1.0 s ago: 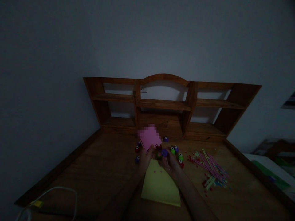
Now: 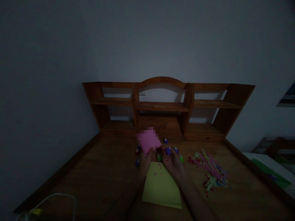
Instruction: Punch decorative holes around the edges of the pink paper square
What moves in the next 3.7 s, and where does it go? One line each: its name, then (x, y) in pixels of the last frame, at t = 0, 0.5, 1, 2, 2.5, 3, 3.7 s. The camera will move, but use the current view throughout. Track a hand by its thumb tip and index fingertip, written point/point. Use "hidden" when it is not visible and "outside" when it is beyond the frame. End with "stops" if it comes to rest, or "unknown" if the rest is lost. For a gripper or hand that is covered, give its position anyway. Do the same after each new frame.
purple craft punch: (168, 151) (169, 147) (170, 138) (179, 139) (183, 183) (180, 174) (177, 170)
right hand: (169, 148)/(167, 148) (171, 146)/(170, 145) (175, 136)/(174, 137) (179, 140)/(182, 136) (185, 181)/(185, 176) (181, 173)/(180, 170) (182, 170)/(182, 166)

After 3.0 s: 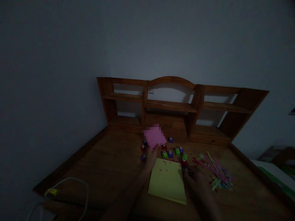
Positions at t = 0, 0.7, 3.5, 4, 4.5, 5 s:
pink paper square: (154, 137) (155, 136) (158, 137) (158, 137) (158, 136) (164, 140)
left hand: (159, 144)/(158, 143) (159, 144)/(159, 144) (157, 143)/(158, 151) (156, 142)/(157, 149) (159, 144)/(159, 148) (167, 150)/(167, 152)

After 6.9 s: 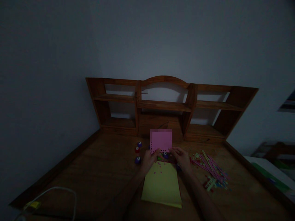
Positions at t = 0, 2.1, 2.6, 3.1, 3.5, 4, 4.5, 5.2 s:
pink paper square: (161, 141) (157, 136) (145, 131) (149, 133) (152, 135) (159, 135) (154, 137) (152, 138)
red craft punch: (158, 150) (158, 150) (158, 150) (163, 145) (163, 147) (162, 150) stops
left hand: (159, 149)/(162, 158) (151, 144)/(153, 149) (142, 139)/(145, 144) unknown
right hand: (170, 150)/(170, 150) (180, 141)/(180, 142) (161, 148)/(160, 145) (161, 146)/(162, 142) (162, 151)/(163, 145) (160, 154)/(161, 145) (159, 156)/(160, 147) (159, 155)/(160, 150)

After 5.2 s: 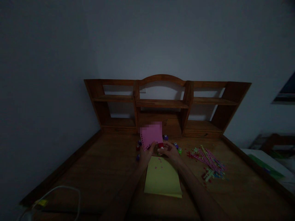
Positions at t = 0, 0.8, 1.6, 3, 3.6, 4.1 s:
right hand: (159, 151)/(160, 146) (160, 151)/(161, 144) (159, 151)/(159, 144) (159, 152)/(159, 145) (162, 146)/(161, 146) (164, 144)/(161, 144)

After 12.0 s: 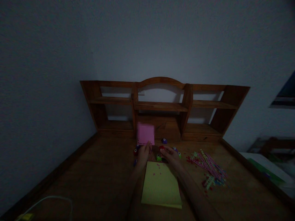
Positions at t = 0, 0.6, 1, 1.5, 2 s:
pink paper square: (146, 134) (153, 137) (153, 137) (155, 138) (158, 140)
left hand: (149, 142)/(151, 151) (155, 145)/(156, 151) (155, 145)/(157, 149) (156, 146)/(158, 148) (158, 148)/(160, 150)

